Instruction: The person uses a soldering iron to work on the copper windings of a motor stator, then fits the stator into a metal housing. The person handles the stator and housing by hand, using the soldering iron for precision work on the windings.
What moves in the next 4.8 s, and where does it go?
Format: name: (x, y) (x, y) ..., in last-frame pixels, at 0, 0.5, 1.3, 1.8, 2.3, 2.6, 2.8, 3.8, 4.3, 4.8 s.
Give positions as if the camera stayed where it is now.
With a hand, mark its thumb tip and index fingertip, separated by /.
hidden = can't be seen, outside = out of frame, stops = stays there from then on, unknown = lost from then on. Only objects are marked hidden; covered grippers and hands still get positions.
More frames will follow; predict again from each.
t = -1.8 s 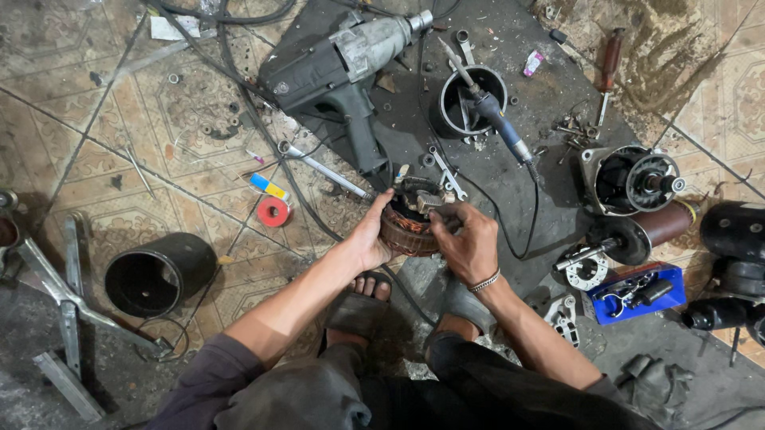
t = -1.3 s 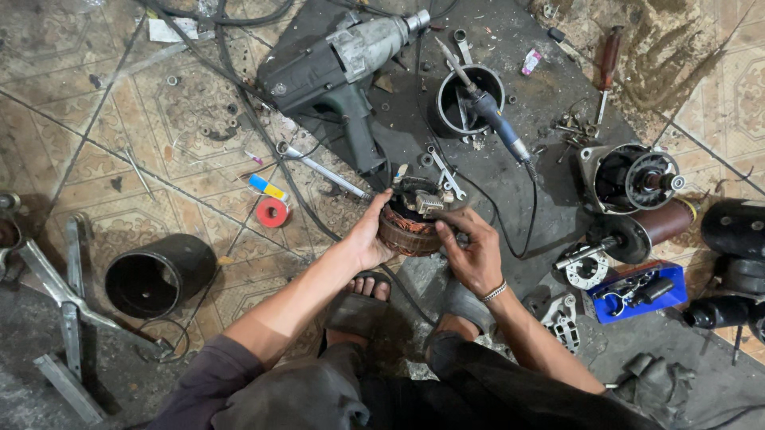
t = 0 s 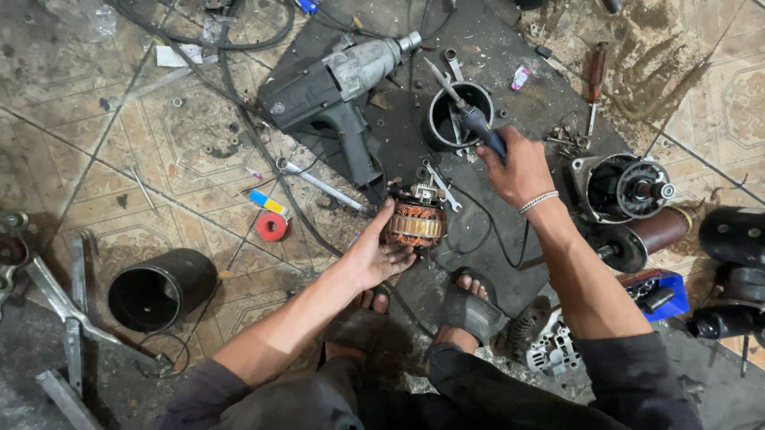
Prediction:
blue-handled soldering iron: (476, 122) (555, 165) (524, 217) (515, 228) (475, 200) (471, 200) (546, 159) (505, 226) stops
thin solder wire: hidden hidden (241, 169) (417, 203) (458, 231) (454, 232) (428, 261) (414, 211) stops
left hand: (388, 205)/(404, 229) (305, 236)/(297, 221) (236, 165)/(231, 161) (405, 220)/(406, 214) (446, 244)/(439, 247) (439, 244)/(422, 258) (417, 274)/(397, 288) (405, 219)/(392, 222) stops
right hand: (481, 148)/(495, 139) (576, 180)/(583, 165) (538, 231)/(539, 217) (531, 243)/(532, 231) (493, 212)/(465, 222) (489, 213)/(465, 223) (555, 182)/(539, 186) (519, 240)/(524, 226) stops

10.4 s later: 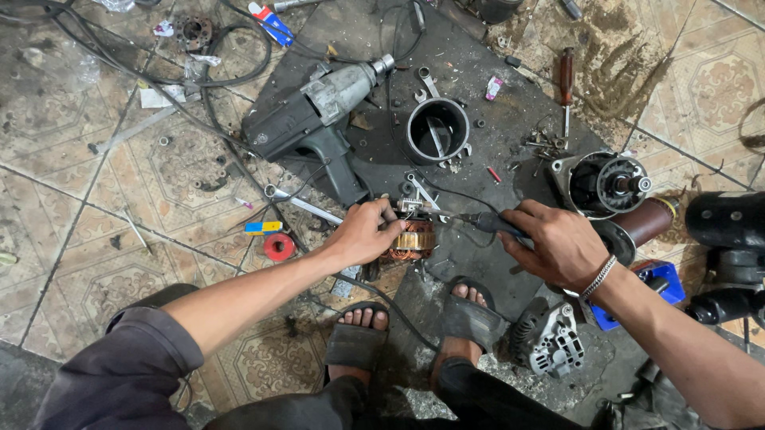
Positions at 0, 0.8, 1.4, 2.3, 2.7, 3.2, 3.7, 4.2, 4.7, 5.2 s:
copper-wound stator: (411, 234) (411, 234) (411, 234) (411, 234) (411, 234) (411, 234) (404, 232) (403, 251) (409, 262) (414, 256)
blue-handled soldering iron: (488, 222) (492, 222) (522, 186) (446, 120) stops
thin solder wire: (408, 217) (402, 216) (245, 137) (313, 153) stops
small white insulating sleeve: hidden hidden hidden hidden hidden (431, 243) (449, 222) (451, 239) (446, 249) (471, 236)
left hand: (403, 225)/(391, 228) (395, 225)/(389, 227) (248, 168)/(228, 169) (362, 299)/(347, 289) (350, 314)/(339, 304) (430, 272)/(418, 272) (381, 210)/(375, 230) (381, 241)/(389, 246) (392, 278)/(380, 253) (397, 288)/(384, 224)
right hand: (505, 241)/(506, 217) (510, 242)/(510, 217) (525, 209)/(542, 188) (451, 146)/(465, 120) (468, 202)/(477, 188) (435, 257)/(424, 265) (450, 232)/(439, 235) (452, 249)/(443, 251) (451, 259)/(443, 261) (473, 251)/(462, 256)

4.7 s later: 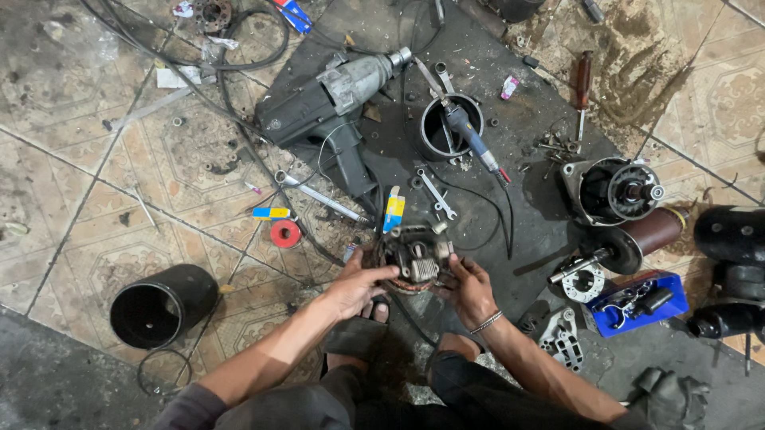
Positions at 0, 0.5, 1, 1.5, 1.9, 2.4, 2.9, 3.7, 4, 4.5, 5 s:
small white insulating sleeve: (451, 247) (477, 235) (477, 234) (469, 232) (443, 256) (429, 238) (437, 256) hidden hidden hidden hidden
left hand: (395, 272)/(384, 247) (400, 282)/(391, 218) (397, 281)/(389, 215) (394, 253)/(406, 247) (394, 247)/(411, 256) (390, 234)/(411, 243) (396, 253)/(408, 259) (401, 258)/(412, 264) (401, 257)/(408, 263) (403, 258)/(414, 263) (402, 250)/(414, 257)
right hand: (455, 257)/(446, 259) (478, 250)/(467, 254) (477, 249)/(463, 250) (473, 243)/(458, 249) (452, 263)/(448, 272) (439, 244)/(437, 245) (448, 263)/(445, 259) (442, 263)/(447, 266) (439, 264)/(446, 271) (432, 261)/(444, 268) (442, 272)/(441, 251)

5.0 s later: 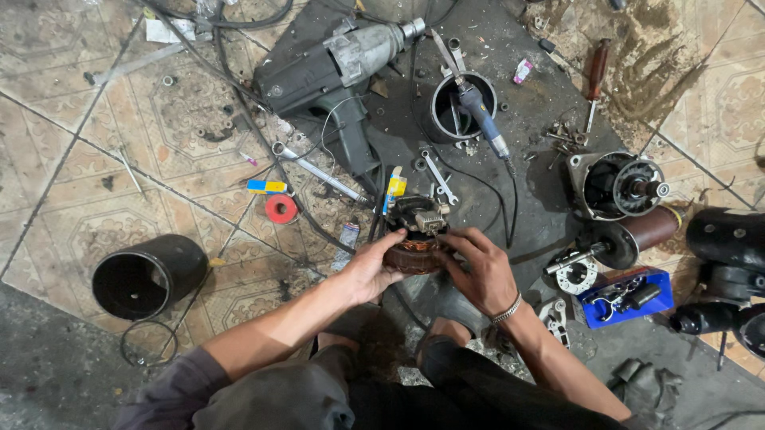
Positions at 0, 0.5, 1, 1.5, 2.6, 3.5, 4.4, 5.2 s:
left hand: (400, 233)/(410, 240) (400, 232)/(410, 238) (399, 232)/(409, 239) (399, 234)/(409, 241) (399, 231)/(410, 237) (399, 228)/(411, 234) (398, 228)/(410, 233) (389, 201)/(402, 215)
right hand: (440, 257)/(441, 236) (441, 246)/(437, 230) (440, 238)/(441, 227) (440, 239)/(446, 230) (435, 235)/(444, 231) (434, 235)/(443, 227) (432, 228)/(442, 230) (498, 178)/(508, 174)

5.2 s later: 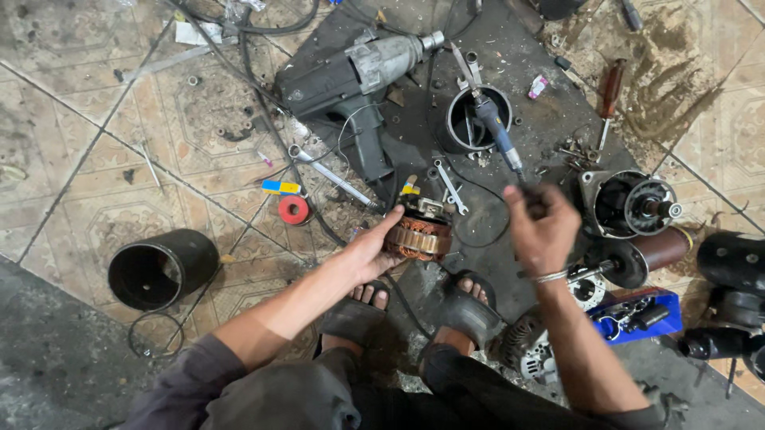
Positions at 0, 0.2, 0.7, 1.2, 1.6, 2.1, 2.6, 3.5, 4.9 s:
copper-wound stator: (420, 231) (420, 232) (420, 228) (425, 226) (434, 214) (430, 223) (425, 202) stops
blue-handled soldering iron: (488, 112) (488, 112) (493, 111) (577, 180) (612, 222) (565, 246) (574, 247) (544, 230) (533, 223)
thin solder wire: (344, 124) (344, 124) (344, 124) (344, 124) (344, 124) (344, 124) (344, 124) (344, 124) (441, 211)
left hand: (398, 208)/(411, 222) (400, 211)/(408, 223) (409, 232)/(414, 244) (415, 222)/(422, 223) (416, 197)/(428, 204) (416, 221)/(419, 221) (416, 195)/(412, 205) (398, 172)/(372, 143) (426, 217)/(419, 220)
right hand: (508, 190)/(519, 187) (512, 154)/(546, 145) (498, 142)/(523, 134) (598, 194)/(598, 183) (635, 239)/(635, 225) (581, 261)/(586, 245) (588, 262)/(594, 239) (559, 244)/(559, 225) (550, 238)/(551, 218)

